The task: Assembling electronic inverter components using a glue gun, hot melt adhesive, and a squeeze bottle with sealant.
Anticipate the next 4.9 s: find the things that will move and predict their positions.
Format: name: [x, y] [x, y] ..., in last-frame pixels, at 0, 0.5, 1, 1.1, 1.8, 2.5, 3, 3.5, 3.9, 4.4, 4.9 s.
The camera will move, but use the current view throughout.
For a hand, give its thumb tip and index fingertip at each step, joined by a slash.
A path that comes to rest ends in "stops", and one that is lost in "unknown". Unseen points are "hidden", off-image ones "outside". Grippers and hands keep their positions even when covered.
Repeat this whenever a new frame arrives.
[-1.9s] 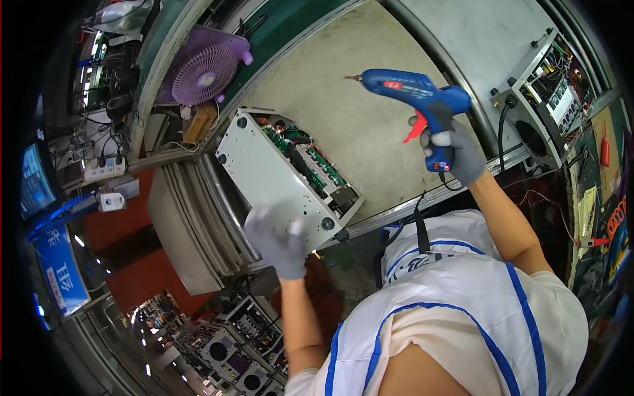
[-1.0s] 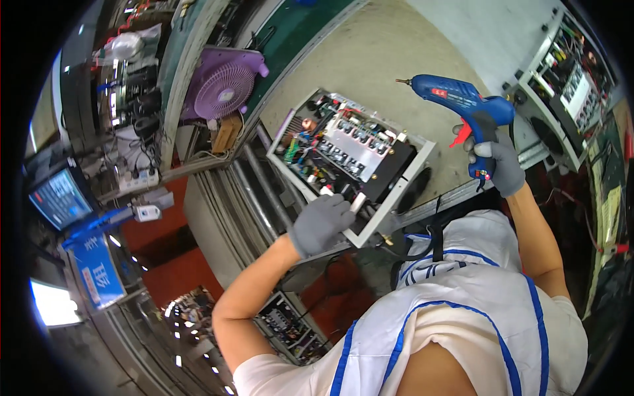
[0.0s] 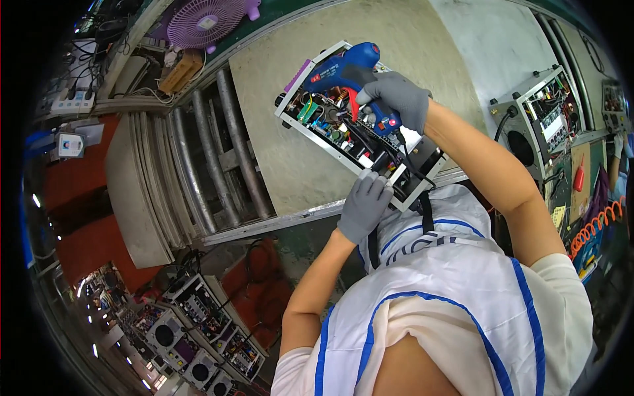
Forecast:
blue hot glue gun: [352, 72] [342, 76] [344, 76] [346, 75] [342, 88] [376, 72] [371, 66] [373, 66] [378, 66] [555, 164] [587, 217]
left hand: [382, 200]/[390, 189] [384, 198]/[392, 187] [385, 197]/[390, 184] [385, 198]/[390, 185] [385, 199]/[388, 190] [384, 199]/[390, 186] [382, 200]/[389, 189] [381, 202]/[389, 188] [378, 202]/[386, 188] [371, 191]/[370, 174] [355, 206]/[365, 186]
right hand: [359, 98]/[360, 96] [349, 97]/[348, 101] [347, 99]/[347, 103] [348, 98]/[349, 101] [340, 114]/[341, 111] [371, 94]/[369, 96] [365, 83]/[362, 86] [367, 84]/[363, 87] [375, 84]/[372, 87] [546, 184]/[532, 171] [584, 212]/[592, 200]

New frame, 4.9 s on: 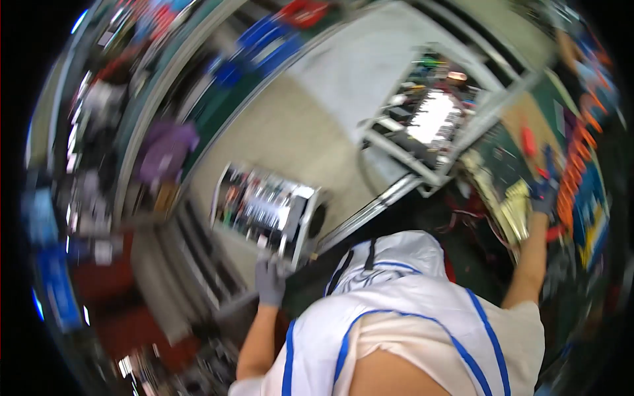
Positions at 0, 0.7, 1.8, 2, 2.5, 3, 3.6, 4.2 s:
blue hot glue gun: [548, 175] [551, 161] stops
open inverter chassis with purple panel: [267, 213] [268, 213] [240, 207] [238, 205] [248, 237] stops
open inverter chassis with purple panel: [432, 117] [432, 117] [432, 117] [432, 117] [432, 117] [419, 115] [426, 101] [364, 97]
left hand: [279, 273]/[277, 257] [290, 270]/[282, 268] [286, 245]/[289, 243] [294, 233]/[300, 229] [290, 282]/[300, 276] [431, 190]/[417, 191] [427, 146]/[432, 166] [352, 148]/[358, 164]
right hand: [547, 170]/[550, 150] [393, 211]/[387, 192] [281, 172]/[276, 168] [259, 182]/[255, 176] [363, 194]/[360, 182] [490, 104]/[481, 107] [472, 65]/[464, 66] [325, 68]/[325, 65]

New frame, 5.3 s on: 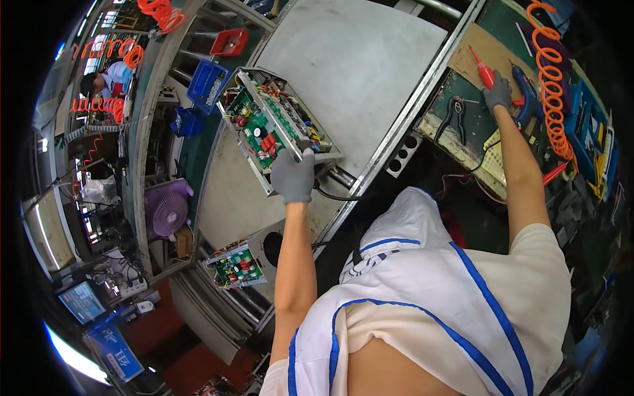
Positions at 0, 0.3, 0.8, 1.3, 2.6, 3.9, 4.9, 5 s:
open inverter chassis with purple panel: [277, 127] [290, 139] [287, 149] [284, 150] [286, 151] stops
left hand: [310, 152]/[295, 162] [310, 200]/[295, 202] [305, 220]/[290, 221] [308, 218]/[295, 220] stops
right hand: [484, 86]/[495, 70] [488, 88]/[499, 73] [364, 101]/[363, 93] [313, 90]/[321, 84] [326, 102]/[322, 90] [315, 113]/[319, 114] [314, 111]/[309, 104] [314, 111]/[309, 105]

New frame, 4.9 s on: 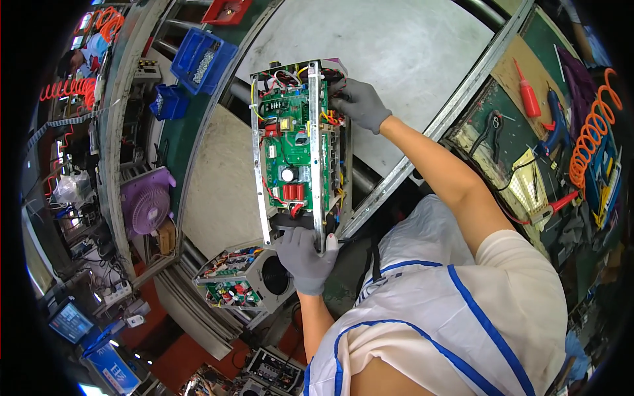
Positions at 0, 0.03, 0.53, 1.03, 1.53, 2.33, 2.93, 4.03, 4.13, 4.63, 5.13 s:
open inverter chassis with purple panel: [244, 279] [244, 279] [244, 279] [244, 279] [244, 279] [244, 279] [244, 279] [244, 279] [244, 279] [264, 268] [259, 288]
open inverter chassis with purple panel: [300, 153] [300, 154] [298, 157] [299, 156] [306, 152] [292, 153] [293, 154] [300, 167] stops
left hand: [331, 237]/[316, 243] [332, 236]/[316, 243] [330, 237]/[317, 243] [328, 238]/[316, 244] [288, 274]/[275, 271] [320, 231]/[311, 223] [319, 232]/[312, 223] [278, 254]/[259, 256] [240, 270]/[233, 276] [250, 252]/[252, 252] [264, 302]/[267, 306]
right hand: [334, 102]/[329, 92] [334, 102]/[328, 93] [329, 105]/[324, 100] [332, 106]/[327, 97] [341, 107]/[337, 100] [330, 103]/[332, 102] [326, 108]/[330, 105] [341, 74]/[338, 69] [351, 67]/[350, 61] [265, 273]/[255, 272] [254, 246]/[249, 241]

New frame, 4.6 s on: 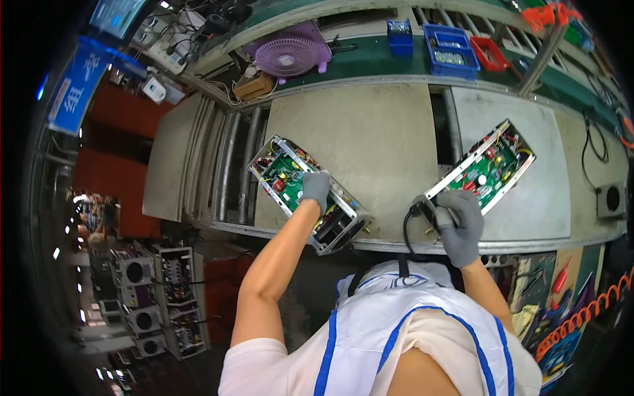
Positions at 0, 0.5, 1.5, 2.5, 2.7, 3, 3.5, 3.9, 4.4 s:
open inverter chassis with purple panel: [308, 194] [299, 202] [297, 200] stops
left hand: [326, 173]/[326, 175] [306, 216]/[301, 222] [306, 218]/[301, 225] [327, 210]/[322, 195] [319, 216]/[309, 194] stops
right hand: [446, 209]/[448, 200] [362, 176]/[362, 169] [344, 179]/[341, 183] [332, 199]/[331, 200] [335, 182]/[339, 181] [332, 181]/[337, 177] [331, 179]/[336, 176] [332, 181]/[338, 179] [329, 184]/[332, 183]

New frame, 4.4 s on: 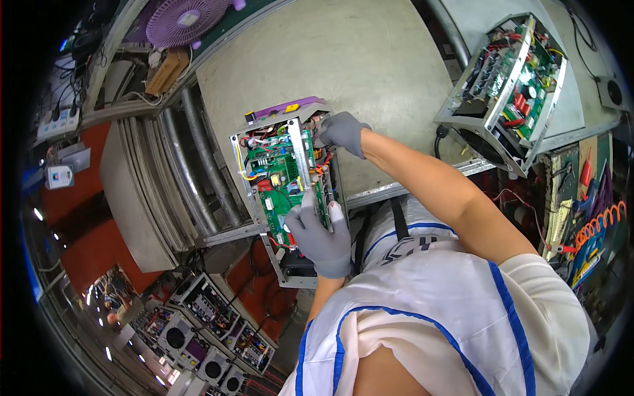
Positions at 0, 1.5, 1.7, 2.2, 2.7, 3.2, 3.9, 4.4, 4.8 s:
open inverter chassis with purple panel: [506, 91] [497, 74] [485, 66] [475, 58] stops
red squeeze bottle: [585, 172] [580, 171] [578, 148] [546, 81] [542, 73] [544, 73] [539, 67] stops
left hand: [335, 207]/[308, 192] [497, 136]/[493, 125] [477, 109]/[469, 96] [456, 84]/[444, 74] [452, 89]/[438, 76] [449, 89]/[435, 74] [453, 91]/[440, 76] [450, 83]/[437, 72] [448, 82]/[437, 72]
right hand: [318, 147]/[321, 142] [583, 175]/[586, 175] [593, 162]/[589, 151] [555, 86]/[560, 78] [548, 75]/[557, 68] [559, 77]/[558, 71] [551, 69]/[552, 63] [559, 74]/[555, 72] [553, 73]/[548, 70]

